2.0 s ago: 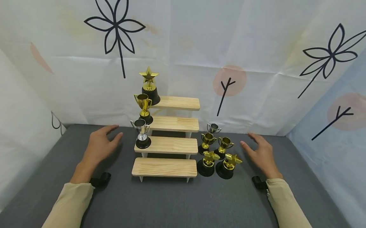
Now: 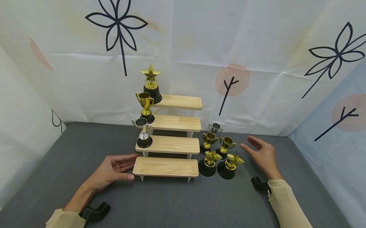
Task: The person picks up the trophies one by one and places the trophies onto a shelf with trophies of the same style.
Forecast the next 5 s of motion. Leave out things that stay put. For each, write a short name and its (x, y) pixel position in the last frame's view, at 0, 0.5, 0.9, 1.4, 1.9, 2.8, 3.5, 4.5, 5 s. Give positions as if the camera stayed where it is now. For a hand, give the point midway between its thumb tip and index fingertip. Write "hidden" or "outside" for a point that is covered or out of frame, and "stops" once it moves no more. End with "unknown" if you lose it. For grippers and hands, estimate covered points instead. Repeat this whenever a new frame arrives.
right hand: (245, 142) (245, 142) (245, 141) (247, 136) (242, 149) (233, 158) (232, 159) (232, 160) (237, 157)

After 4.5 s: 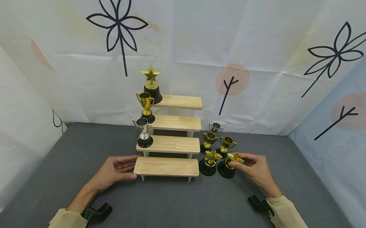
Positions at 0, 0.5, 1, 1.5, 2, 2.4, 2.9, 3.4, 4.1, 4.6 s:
gold star trophy with black base: (230, 165) (234, 163) (241, 158) (244, 156) (246, 154) (244, 148) (238, 134) (227, 124) (207, 106) (196, 99)
right hand: (232, 159) (237, 156) (246, 151) (251, 150) (256, 149) (253, 142) (247, 127) (234, 116) (209, 95) (198, 87)

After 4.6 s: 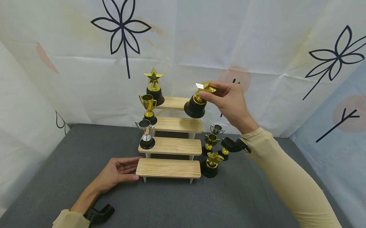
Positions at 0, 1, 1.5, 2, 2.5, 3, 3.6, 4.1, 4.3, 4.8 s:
gold star trophy with black base: (198, 101) (187, 93) (184, 92) (181, 92) (178, 91) stops
right hand: (200, 89) (185, 81) (182, 80) (179, 79) (176, 78) (174, 78) (172, 78) (172, 78) (172, 78) (177, 77)

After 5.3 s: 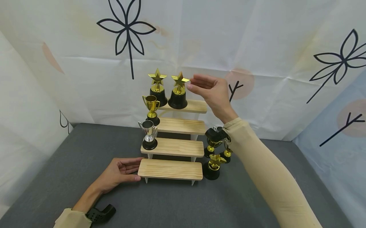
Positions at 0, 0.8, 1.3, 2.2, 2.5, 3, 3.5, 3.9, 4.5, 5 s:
right hand: (190, 81) (205, 97) (211, 114) (219, 142) (220, 147) (221, 152) (219, 155) (215, 159) stops

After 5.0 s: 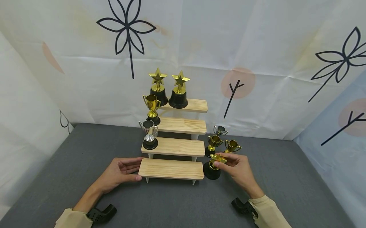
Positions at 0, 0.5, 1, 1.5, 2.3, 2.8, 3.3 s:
gold star trophy with black base: (214, 166) (214, 166) (216, 165) (222, 161) (229, 158) (230, 157) (231, 154)
right hand: (214, 160) (216, 160) (219, 158) (226, 154) (236, 152) (238, 151) (238, 147)

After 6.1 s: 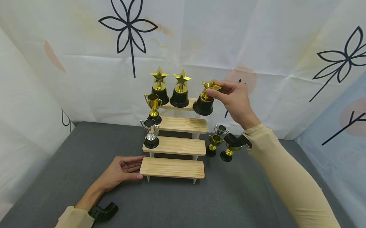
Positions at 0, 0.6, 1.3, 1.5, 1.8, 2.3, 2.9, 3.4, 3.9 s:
gold star trophy with black base: (206, 98) (203, 96) (202, 94) stops
right hand: (208, 87) (205, 84) (202, 82) (202, 82) (202, 81) (202, 81) (207, 81) (215, 86) (222, 95)

